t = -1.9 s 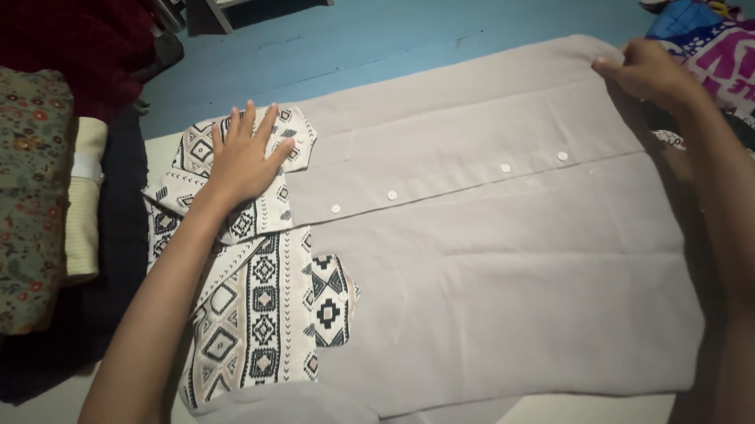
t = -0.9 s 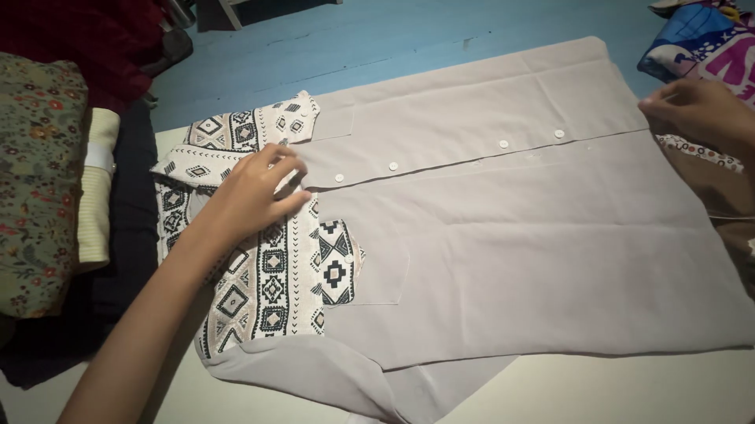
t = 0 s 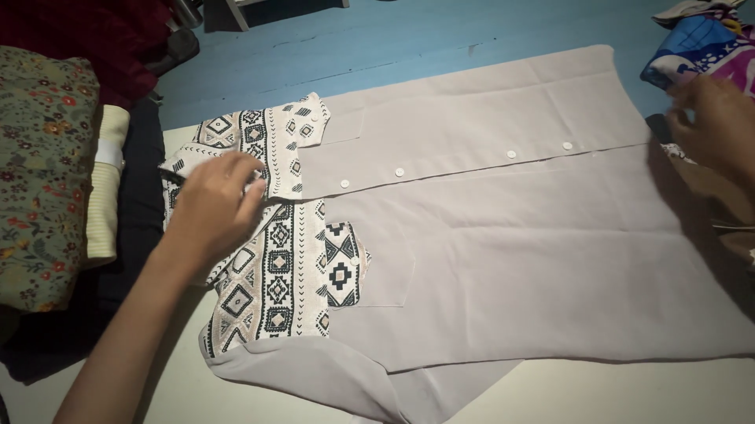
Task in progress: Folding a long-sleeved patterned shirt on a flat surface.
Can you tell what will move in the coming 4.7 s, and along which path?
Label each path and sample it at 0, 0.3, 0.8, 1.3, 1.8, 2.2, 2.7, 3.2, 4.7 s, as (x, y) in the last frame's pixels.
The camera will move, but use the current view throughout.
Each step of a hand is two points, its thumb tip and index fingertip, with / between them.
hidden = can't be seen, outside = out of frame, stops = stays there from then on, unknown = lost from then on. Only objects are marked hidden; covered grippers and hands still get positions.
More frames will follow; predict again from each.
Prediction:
left hand: (264, 186)/(258, 167) (220, 184)/(218, 148) (206, 183)/(208, 143) (223, 239)/(195, 243) (206, 241)/(180, 253) (201, 237)/(167, 246) (247, 229)/(241, 212) (260, 205)/(250, 190) (255, 198)/(251, 185)
right hand: (668, 118)/(676, 109) (578, 118)/(594, 86) (557, 129)/(572, 93) (561, 129)/(573, 94) (561, 128)/(572, 92) (568, 126)/(575, 95) (607, 148)/(608, 125) (640, 138)/(636, 135) (670, 158)/(665, 145)

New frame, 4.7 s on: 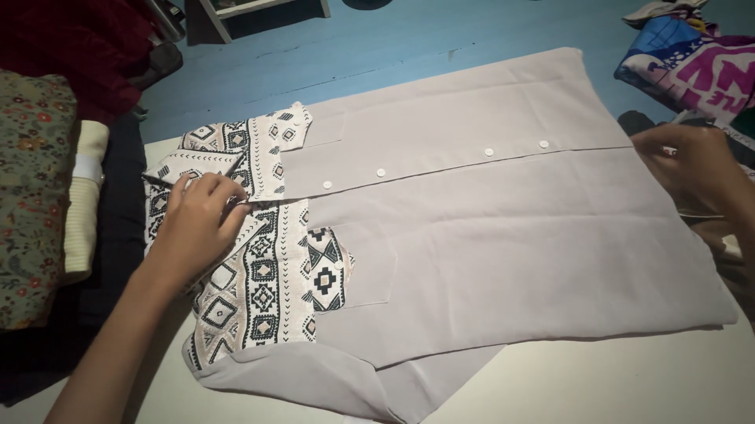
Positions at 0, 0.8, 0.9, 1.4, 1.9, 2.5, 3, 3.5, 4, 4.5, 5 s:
grey long-sleeved shirt with patterned yoke: (427, 212) (424, 214) (424, 214) (427, 213) (423, 187) (413, 169) stops
left hand: (244, 207)/(240, 195) (248, 294)/(228, 247) (256, 318)/(237, 264) (263, 368)/(258, 355) (200, 209)/(188, 208) (268, 153)/(242, 148) (314, 208)/(310, 185) (311, 216)/(308, 180) stops
right hand: (644, 153)/(639, 141) (614, 210)/(622, 174) (621, 228)/(626, 196) (701, 300)/(703, 287) (697, 63)/(700, 47) (604, 85)/(613, 78) (513, 136)/(513, 110) (522, 145)/(520, 109) stops

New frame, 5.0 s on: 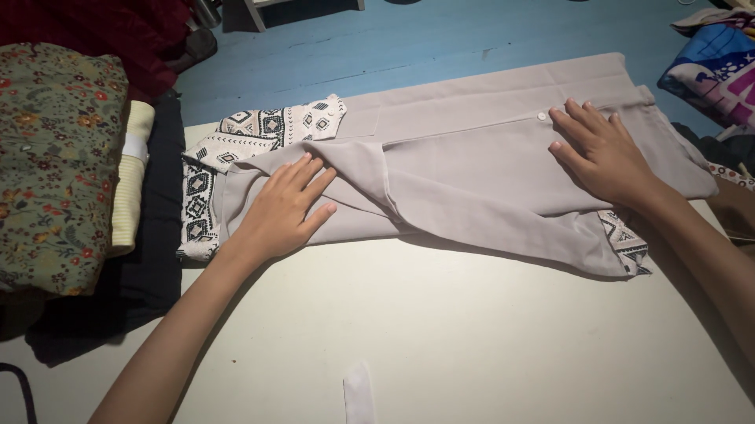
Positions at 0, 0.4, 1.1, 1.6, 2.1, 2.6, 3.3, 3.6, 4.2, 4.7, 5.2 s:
left hand: (332, 206)/(331, 171) (332, 207)/(331, 171) (332, 206)/(331, 169) (332, 206)/(330, 171) (331, 204)/(330, 167) (330, 205)/(328, 170) (325, 196)/(326, 173) (325, 196)/(325, 173) (322, 188)/(314, 183) (354, 219)/(351, 202) (328, 221)/(327, 169)
right hand: (554, 148)/(554, 111) (554, 148)/(554, 110) (553, 148)/(552, 111) (541, 169)/(547, 136) (553, 262)/(542, 230) (602, 233)/(595, 230) (597, 248)/(599, 174) (568, 290)/(578, 189) (644, 202)/(625, 173) unknown

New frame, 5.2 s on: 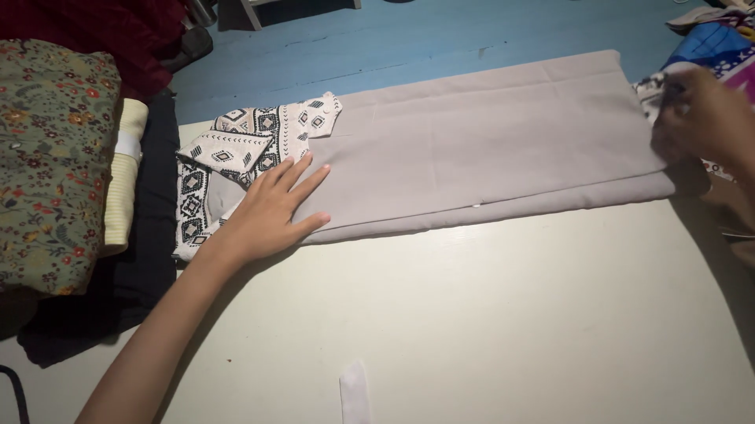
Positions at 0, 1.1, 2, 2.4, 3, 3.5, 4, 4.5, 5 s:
grey long-sleeved shirt with patterned yoke: (434, 159) (436, 177) (430, 200) (435, 201) (437, 217) stops
left hand: (327, 219)/(325, 169) (308, 255)/(298, 192) (267, 120)/(238, 117) (270, 97)/(263, 104) (271, 220)/(263, 214) (283, 249)/(278, 242) (354, 200)/(364, 165) (356, 212)/(366, 175) (355, 212)/(366, 176)
right hand: (676, 104)/(687, 79) (586, 156)/(587, 119) (572, 83)/(570, 45) (577, 66)/(583, 54) (701, 147)/(694, 133) (689, 171)/(688, 168) (500, 184)/(493, 150) (493, 192)/(484, 151) (493, 193)/(483, 153)

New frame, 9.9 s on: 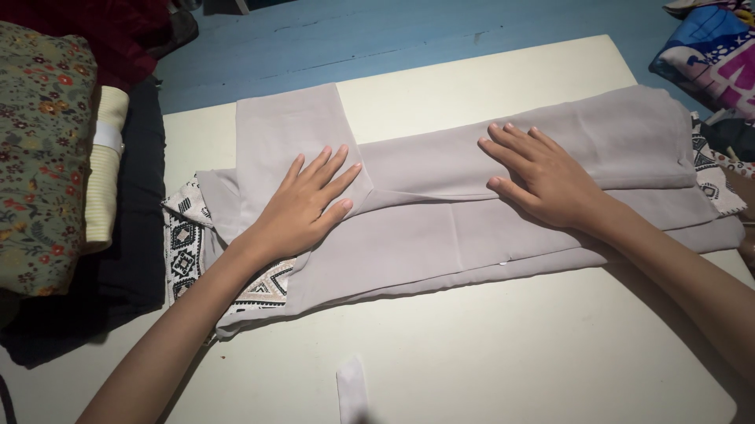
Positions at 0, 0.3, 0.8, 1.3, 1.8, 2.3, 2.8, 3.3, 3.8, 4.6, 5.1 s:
left hand: (348, 202)/(359, 164) (349, 203)/(359, 164) (349, 203)/(360, 165) (345, 199)/(355, 161) (275, 133)/(238, 125) (202, 97)/(236, 109) (319, 319)/(345, 235) (314, 337)/(353, 251) (302, 344)/(301, 216) (340, 174)/(328, 175) (323, 163)/(313, 169)
right hand: (492, 183)/(483, 142) (492, 182)/(483, 142) (492, 183)/(484, 141) (493, 183)/(484, 142) (494, 183)/(485, 142) (492, 198)/(481, 144) (439, 173)/(425, 138) (313, 127)/(331, 74) (516, 107)/(493, 81) (667, 170)/(698, 128) (670, 156)/(675, 123)

